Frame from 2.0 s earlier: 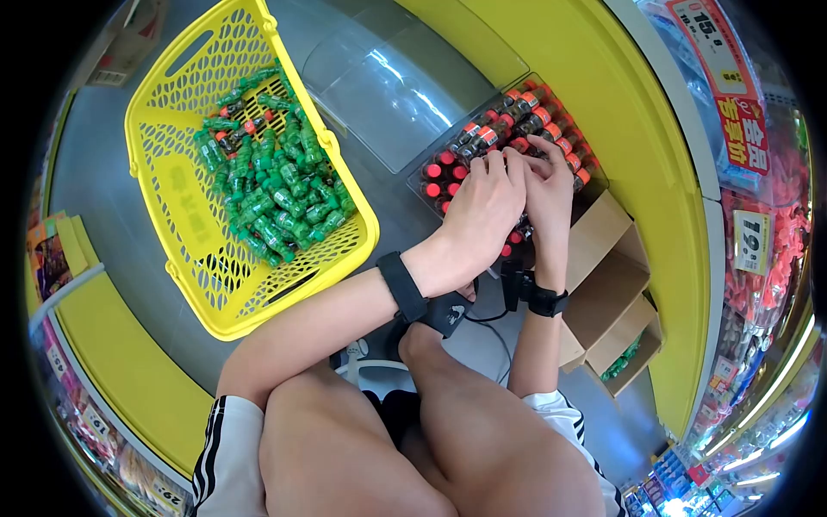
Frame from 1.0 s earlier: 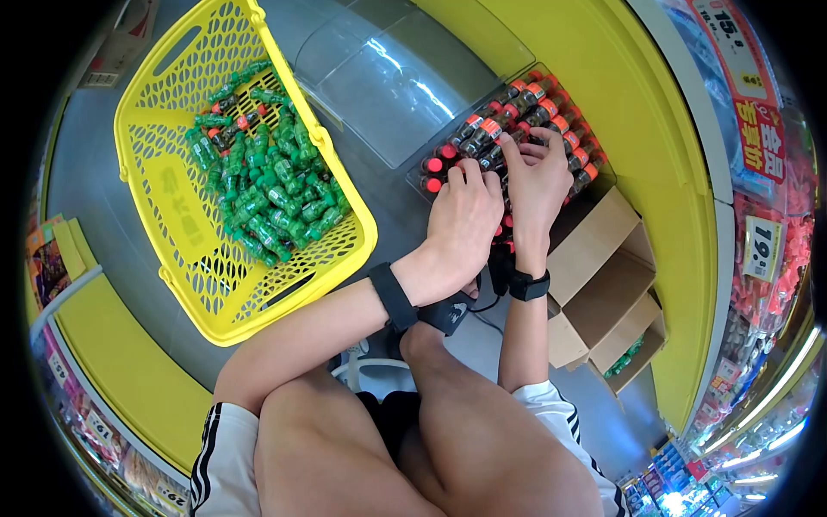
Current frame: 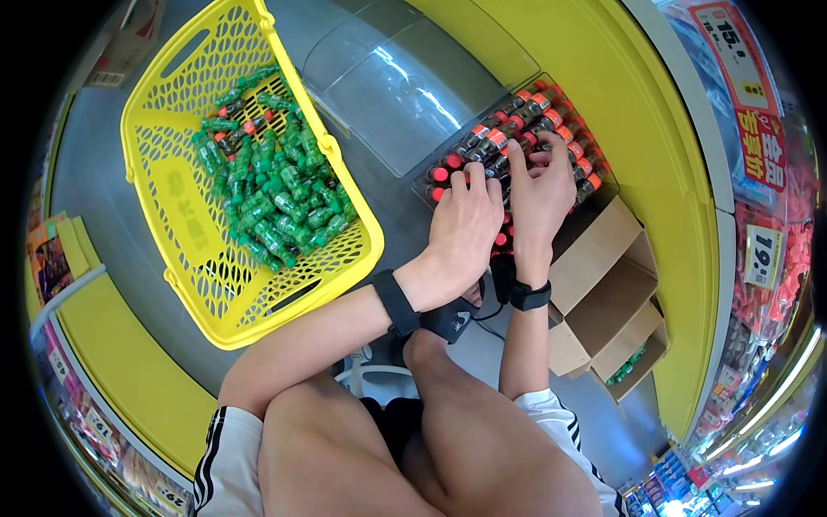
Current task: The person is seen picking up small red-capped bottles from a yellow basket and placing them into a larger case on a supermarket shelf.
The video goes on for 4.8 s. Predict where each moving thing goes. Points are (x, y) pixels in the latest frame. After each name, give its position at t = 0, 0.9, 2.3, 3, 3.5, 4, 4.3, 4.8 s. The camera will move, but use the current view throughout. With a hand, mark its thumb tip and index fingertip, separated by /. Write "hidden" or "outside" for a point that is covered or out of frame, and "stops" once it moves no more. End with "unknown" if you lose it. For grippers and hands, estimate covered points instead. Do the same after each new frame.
small red-capped cola bottle: (238, 134) (238, 134) hidden hidden (248, 130) (246, 136) (251, 149) (270, 192)
small red-capped cola bottle: (260, 121) (260, 121) hidden hidden hidden (256, 133) (252, 148) (289, 170)
left hand: (469, 219)/(476, 192) (469, 223)/(479, 191) (232, 180)/(218, 172) (254, 147)/(250, 135) (254, 146)/(254, 140) (245, 166)/(257, 151) (251, 180)/(254, 175) (282, 233)/(268, 217)
right hand: (516, 143)/(540, 134) (514, 141)/(518, 122) (223, 200)/(213, 170) (270, 126)/(260, 121) (280, 127)/(281, 122) (254, 143)/(258, 133) (249, 152)/(243, 156) (285, 178)/(281, 169)

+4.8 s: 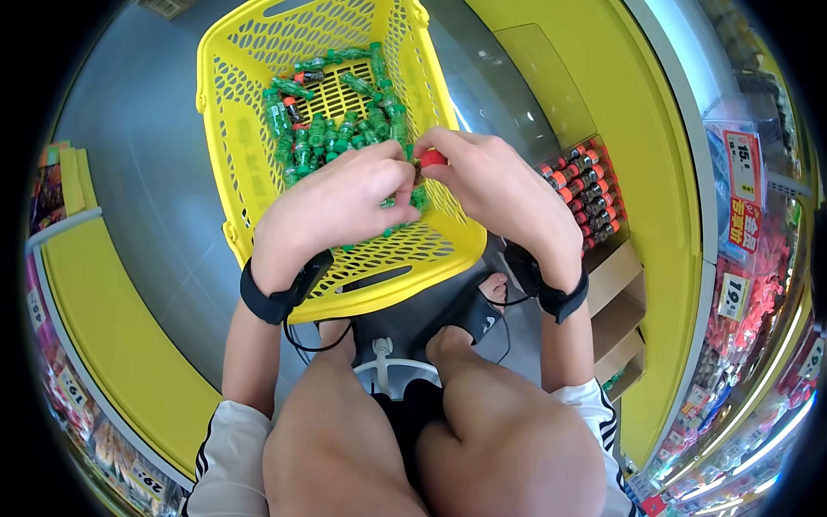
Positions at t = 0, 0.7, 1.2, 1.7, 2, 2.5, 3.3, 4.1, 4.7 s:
small red-capped cola bottle: (408, 174) (543, 216) (569, 222) (556, 223) (557, 217) (558, 215) (558, 213) hidden hidden
small red-capped cola bottle: (430, 160) (557, 199) (582, 210) (581, 203) (579, 203) (577, 202) (580, 198) hidden hidden
left hand: (408, 214)/(397, 196) (528, 252)/(555, 230) (535, 269)/(582, 220) (537, 255)/(545, 235) (541, 257)/(551, 233) (532, 256)/(552, 232) (526, 262)/(537, 240) (457, 197)/(464, 185) (314, 145)/(315, 135)
right hand: (441, 168)/(436, 159) (571, 197)/(562, 181) (583, 215)/(589, 203) (576, 202)/(591, 200) (578, 201)/(591, 199) (574, 205)/(587, 203) (574, 203)/(587, 203) (498, 224)/(501, 216) (336, 136)/(330, 126)

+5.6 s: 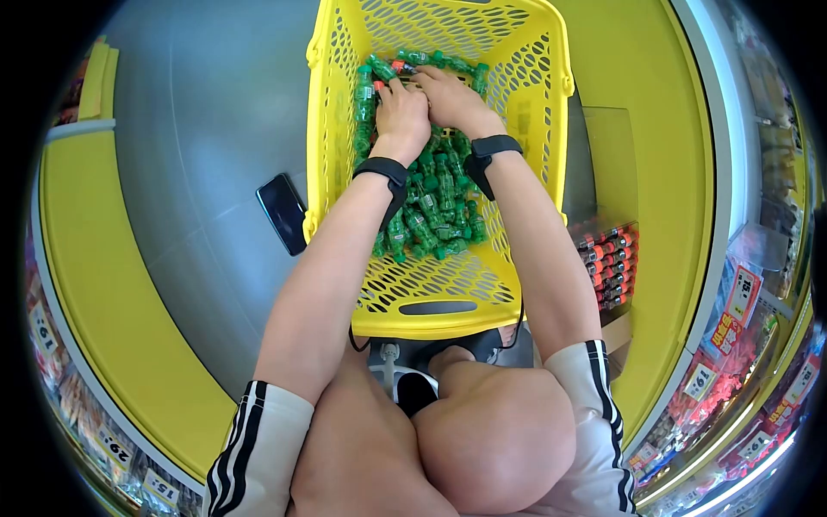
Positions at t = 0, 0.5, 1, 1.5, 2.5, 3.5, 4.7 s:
small red-capped cola bottle: (381, 90) (382, 90) (384, 89) (429, 114) (572, 224) (612, 309) (603, 300)
small red-capped cola bottle: (406, 67) (413, 73) (437, 113) (450, 128) (567, 266) (598, 323) (596, 310)
left hand: (417, 110)/(408, 92) (408, 100)/(406, 73) (421, 114)/(426, 95) (435, 117)/(442, 111) (585, 198)/(594, 193) (611, 304)/(618, 292) (581, 311)/(605, 298)
right hand: (423, 95)/(412, 78) (422, 104)/(415, 83) (436, 118)/(435, 114) (459, 136)/(465, 133) (551, 267)/(558, 251) (577, 321)/(612, 298) (584, 307)/(606, 292)

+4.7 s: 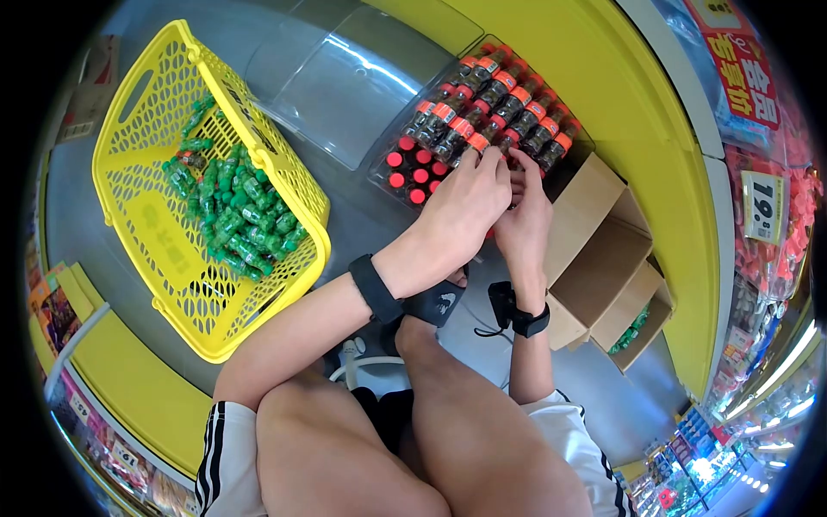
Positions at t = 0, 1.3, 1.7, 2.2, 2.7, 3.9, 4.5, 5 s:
small red-capped cola bottle: (516, 181) (518, 192) (466, 237) hidden hidden hidden hidden hidden
small red-capped cola bottle: (193, 159) (193, 159) (193, 159) (193, 159) (193, 159) (193, 159) (194, 151) (205, 146)
left hand: (470, 200)/(497, 158) (473, 187)/(493, 144) (410, 201)/(418, 180) (229, 254)/(221, 243) (179, 251)/(175, 244) (217, 162)/(206, 155) (222, 166)/(219, 153) (228, 171)/(231, 163)
right hand: (495, 188)/(514, 148) (498, 192)/(510, 140) (444, 228)/(440, 185) (282, 276)/(246, 254) (183, 255)/(157, 235) (209, 153)/(196, 148) (200, 146)/(195, 144) (204, 156)/(197, 156)

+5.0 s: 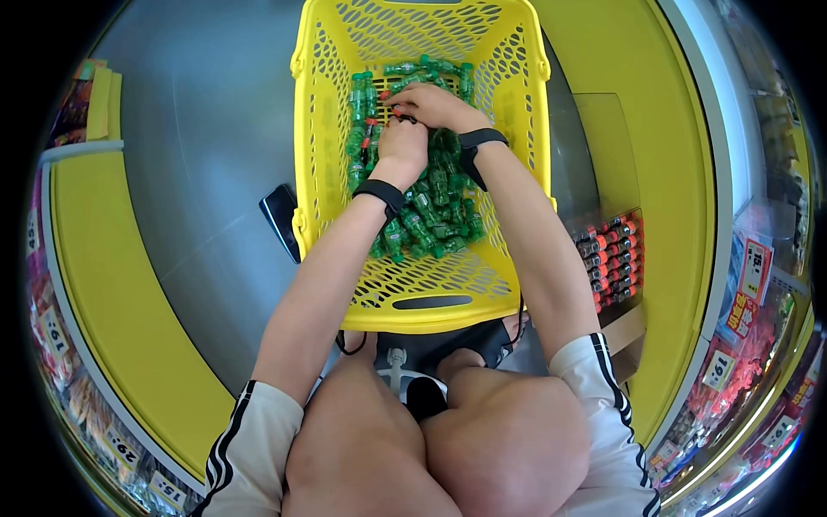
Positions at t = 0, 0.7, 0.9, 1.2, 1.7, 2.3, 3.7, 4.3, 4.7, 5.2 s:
small red-capped cola bottle: (404, 116) (393, 126) (400, 128) (433, 145) (518, 196) (595, 278) (604, 308) (600, 305) stops
small red-capped cola bottle: (392, 98) (391, 99) (407, 103) (427, 108) (509, 133) (612, 247) (607, 302) stops
left hand: (409, 145)/(412, 139) (421, 148)/(417, 126) (426, 150)/(424, 133) (453, 159)/(452, 151) (499, 213)/(524, 194) (572, 301)/(584, 295) (581, 314)/(596, 306) (578, 313)/(584, 310) (563, 320)/(578, 310) (568, 314)/(577, 308)
right hand: (393, 109)/(381, 100) (394, 112)/(390, 97) (404, 113)/(405, 101) (423, 118)/(429, 106) (513, 139)/(517, 124) (603, 250)/(610, 236) (605, 296)/(616, 294) (607, 293)/(616, 291) unknown

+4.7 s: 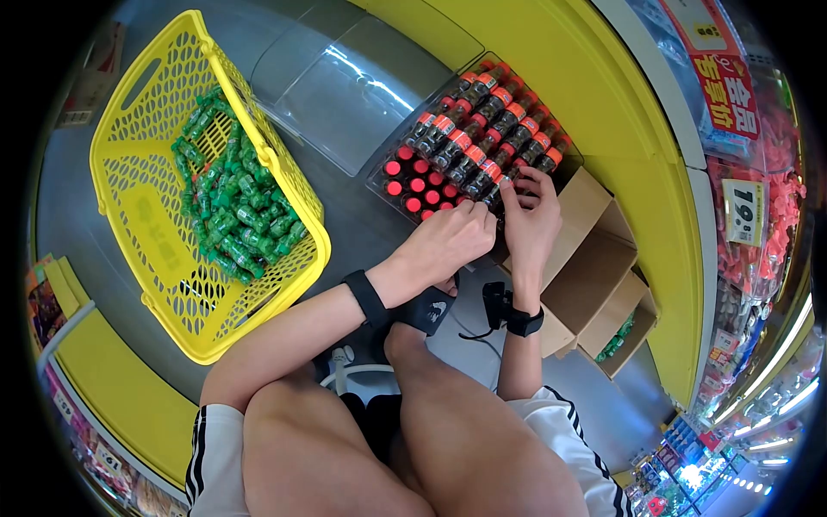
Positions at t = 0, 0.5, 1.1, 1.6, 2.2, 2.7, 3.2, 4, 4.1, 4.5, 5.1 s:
left hand: (461, 242)/(472, 221) (462, 231)/(469, 219) (464, 232)/(470, 217) (443, 260)/(454, 228) (302, 217)/(296, 207) (188, 220)/(189, 217) (209, 199)/(207, 187) (213, 195)/(220, 190) (215, 199)/(220, 193) (215, 185)/(214, 181) (201, 171)/(207, 170)

